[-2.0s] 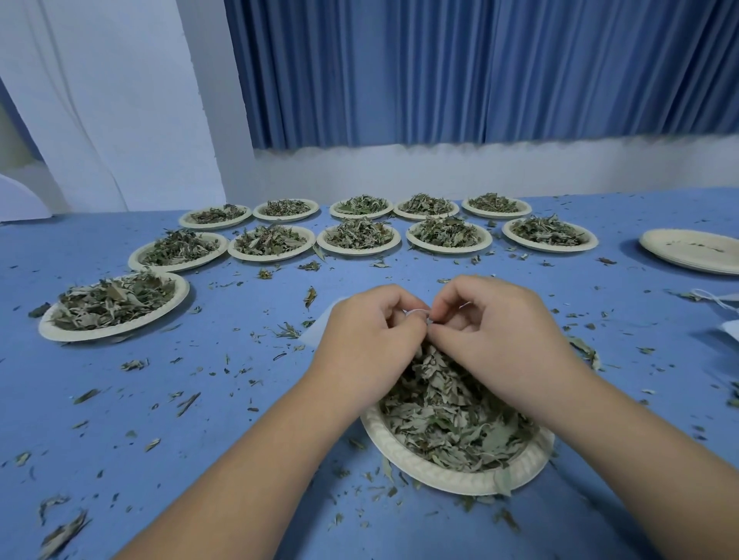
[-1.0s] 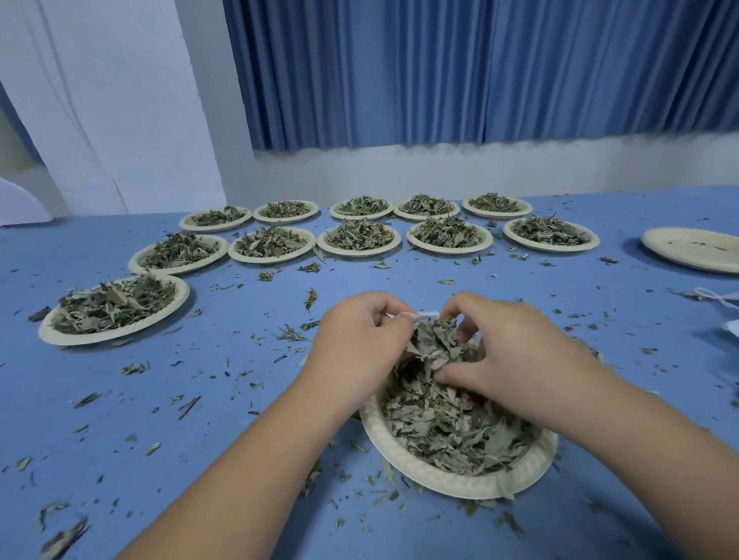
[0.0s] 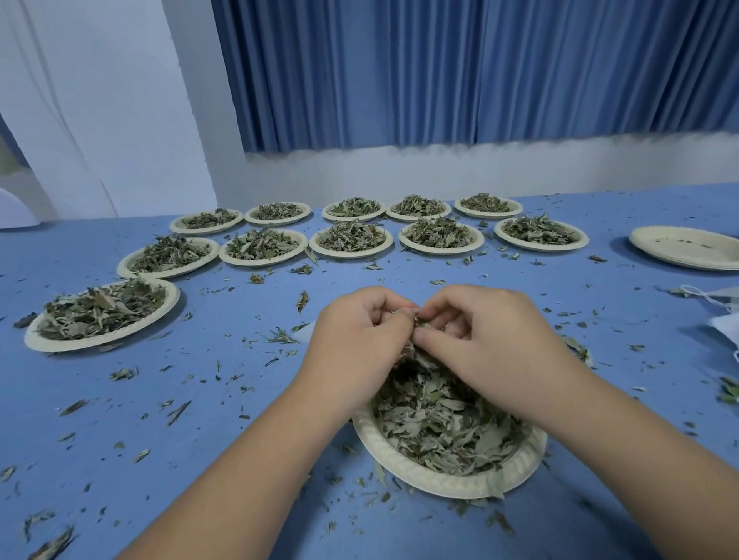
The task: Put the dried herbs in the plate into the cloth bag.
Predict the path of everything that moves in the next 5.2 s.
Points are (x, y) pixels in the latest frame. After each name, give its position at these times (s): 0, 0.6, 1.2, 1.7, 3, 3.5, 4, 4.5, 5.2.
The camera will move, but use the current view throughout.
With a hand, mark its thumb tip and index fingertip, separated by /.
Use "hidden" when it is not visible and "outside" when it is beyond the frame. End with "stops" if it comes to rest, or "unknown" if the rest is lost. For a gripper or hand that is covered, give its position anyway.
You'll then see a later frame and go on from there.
white cloth bag: (404, 335) (406, 341) (396, 316) (402, 330) (395, 302) (390, 308) (366, 302) (379, 305) (389, 303)
bunch of dried herbs: (423, 335) (421, 339) (420, 316) (419, 318) (391, 293) (383, 297) hidden hidden hidden
bunch of dried herbs: hidden hidden hidden hidden hidden hidden (486, 391) (479, 382) (464, 364)
left hand: (409, 310)/(424, 317) (408, 307)/(423, 316) (382, 295)/(393, 298) (403, 297)/(418, 302) (376, 279)/(394, 284) (363, 274)/(380, 279) (335, 259)/(352, 260) (351, 265)/(368, 272) (359, 273)/(379, 277)
right hand: (412, 332)/(416, 323) (415, 325)/(420, 325) (393, 358)/(420, 289) (417, 322)/(413, 310) (388, 309)/(380, 296) (452, 356)/(435, 323) (476, 446)/(435, 354) (458, 408)/(437, 365) (467, 356)/(460, 342)

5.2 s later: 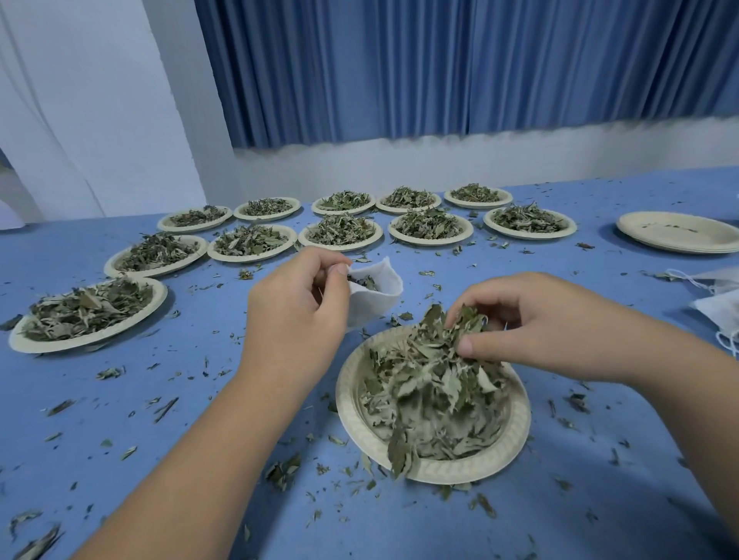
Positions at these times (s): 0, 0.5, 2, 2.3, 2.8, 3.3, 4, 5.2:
white cloth bag: (372, 293) (366, 290) (320, 304) (302, 318) (391, 325) (399, 320) (410, 323) (354, 291)
bunch of dried herbs: (447, 352) (456, 344) (430, 348) (422, 341) (410, 313) (413, 311) (421, 315) (361, 283)
left hand: (341, 265)/(360, 268) (334, 266)/(343, 263) (411, 307)/(425, 317) (408, 297)/(421, 309) (383, 286)/(396, 297) (386, 284)/(400, 294) (405, 285)/(422, 297) (331, 254)/(348, 257)
right hand: (449, 343)/(442, 330) (446, 330)/(470, 336) (418, 318)/(421, 317) (416, 325)/(424, 315) (413, 327)/(438, 294) (410, 328)/(416, 301) (411, 319)/(404, 316) (377, 485)/(346, 350)

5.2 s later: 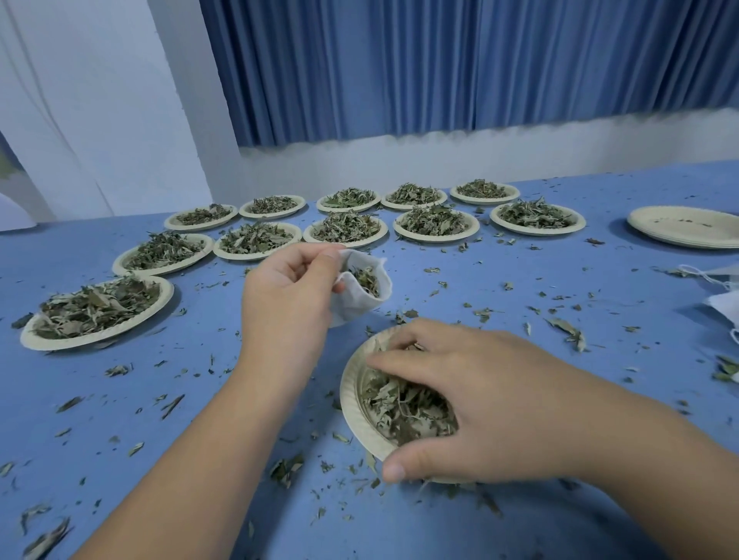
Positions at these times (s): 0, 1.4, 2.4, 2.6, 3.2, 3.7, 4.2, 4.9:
white cloth bag: (358, 289) (405, 334) (414, 329) (313, 295) (311, 292) (407, 322) (402, 315) (413, 308)
bunch of dried herbs: (413, 410) (434, 330) (435, 321) (433, 320) (429, 316) (423, 303) (419, 300) (431, 290)
left hand: (334, 251)/(351, 254) (395, 287)/(412, 293) (408, 284)/(423, 291) (416, 287)/(432, 294) (415, 284)/(431, 296) (398, 276)/(415, 286) (390, 276)/(406, 282) (403, 276)/(421, 279)
right hand: (381, 483)/(350, 347) (424, 323)/(426, 320) (415, 320)/(426, 327) (419, 310)/(423, 326) (423, 316)/(427, 330) (415, 312)/(410, 300) (413, 314)/(402, 281) (409, 309)/(420, 269)

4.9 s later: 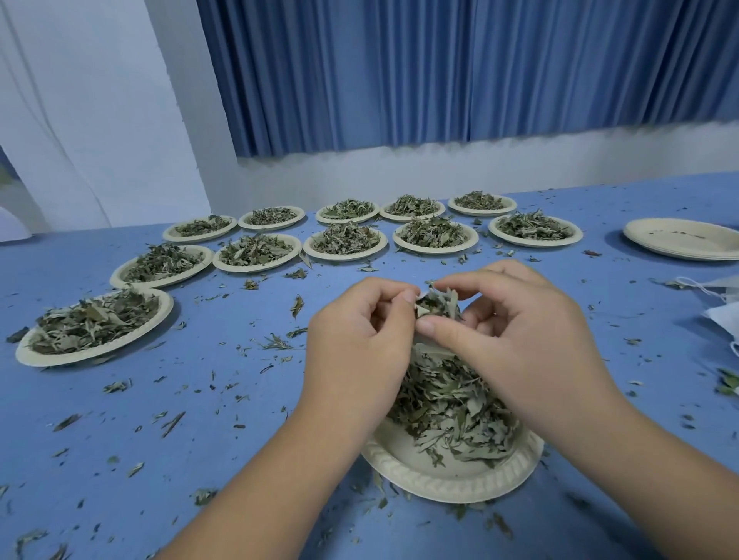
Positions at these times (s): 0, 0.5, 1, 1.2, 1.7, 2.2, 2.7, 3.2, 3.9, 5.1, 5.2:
white cloth bag: (419, 323) (429, 339) (407, 331) (423, 341) (392, 299) (376, 299) (383, 313) (354, 286) (382, 312) (398, 330) (402, 333)
bunch of dried herbs: (438, 306) (431, 312) (415, 310) (422, 312) hidden hidden hidden hidden hidden hidden hidden
bunch of dried herbs: hidden hidden hidden hidden hidden hidden (466, 414) (479, 416) (459, 419) (468, 314) (464, 314)
left hand: (408, 291)/(427, 295) (418, 295)/(437, 301) (396, 285)/(414, 291) (407, 286)/(427, 299) (368, 270)/(390, 276) (355, 272)/(375, 279) (357, 273)/(376, 283) (318, 250)/(338, 260) (358, 277)/(374, 285) (380, 291)/(395, 303) (385, 292)/(400, 306)
right hand: (416, 325)/(426, 285) (433, 318)/(424, 308) (421, 333)/(395, 323) (416, 323)/(417, 300) (371, 301)/(370, 288) (368, 310)/(353, 298) (402, 301)/(410, 306) (467, 470)/(407, 390) (440, 423)/(433, 405) (474, 320)/(469, 304) (470, 321)/(464, 306)

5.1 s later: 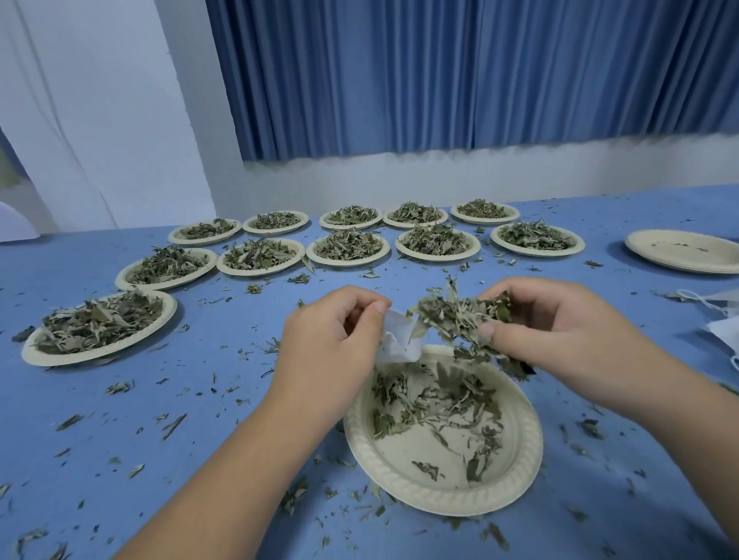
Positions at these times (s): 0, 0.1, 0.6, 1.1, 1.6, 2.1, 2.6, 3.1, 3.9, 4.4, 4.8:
white cloth bag: (398, 338) (402, 341) (414, 356) (418, 353) (396, 339) (399, 348) (403, 355) (403, 351) (401, 342) (395, 342) (406, 343)
bunch of dried herbs: (468, 323) (464, 323) (456, 361) (451, 358) (421, 330) (412, 349) (425, 355) (442, 342) (436, 329) (416, 334) (419, 345)
left hand: (382, 299)/(396, 311) (386, 300)/(401, 314) (415, 315)/(433, 328) (418, 319)/(437, 328) (389, 302)/(407, 312) (397, 305)/(411, 316) (403, 316)/(419, 327) (400, 308)/(415, 320) (396, 302)/(414, 308) (392, 301)/(408, 307) (404, 305)/(420, 315)
right hand: (474, 330)/(469, 314) (470, 331)/(464, 316) (444, 363)/(451, 363) (428, 350)/(440, 356) (395, 332)/(391, 304) (399, 334)/(405, 345) (405, 341)/(408, 365) (408, 336)/(410, 337) (420, 332)/(417, 320) (400, 341)/(382, 326) (407, 339)/(404, 321)

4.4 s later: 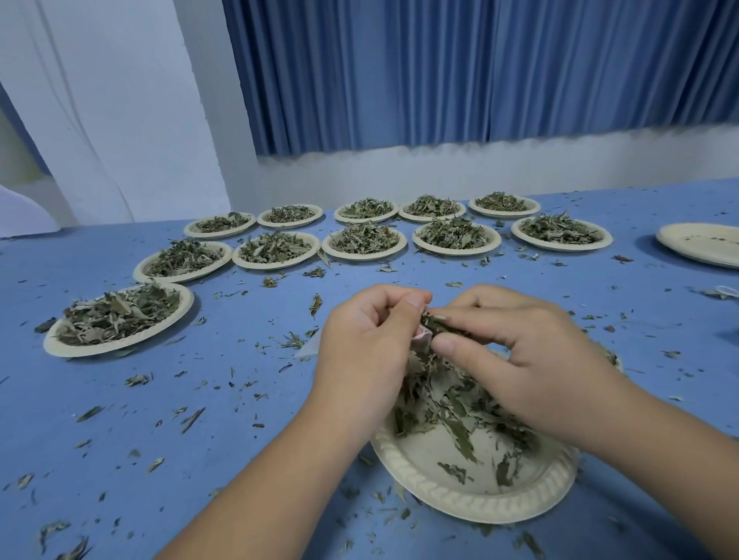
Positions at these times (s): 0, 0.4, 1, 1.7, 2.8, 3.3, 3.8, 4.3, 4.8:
white cloth bag: (420, 338) (432, 340) (431, 335) (427, 334) (416, 329) (414, 316) (414, 316) (435, 332) (426, 336)
bunch of dried herbs: (445, 330) (448, 342) (446, 340) (442, 338) (434, 331) (436, 328) (436, 309) (458, 318) (436, 319)
left hand: (416, 295)/(434, 302) (430, 299)/(448, 310) (424, 291)/(447, 300) (421, 289)/(443, 296) (411, 287)/(430, 301) (403, 288)/(383, 340) (406, 277)/(407, 333) (431, 284)/(424, 340) (419, 276)/(411, 337)
right hand: (427, 337)/(408, 321) (434, 335)/(432, 316) (440, 328)/(433, 301) (450, 344)/(435, 311) (415, 301)/(415, 303) (414, 310)/(413, 308) (419, 337)/(425, 287) (442, 315)/(434, 318) (424, 321)/(421, 297)

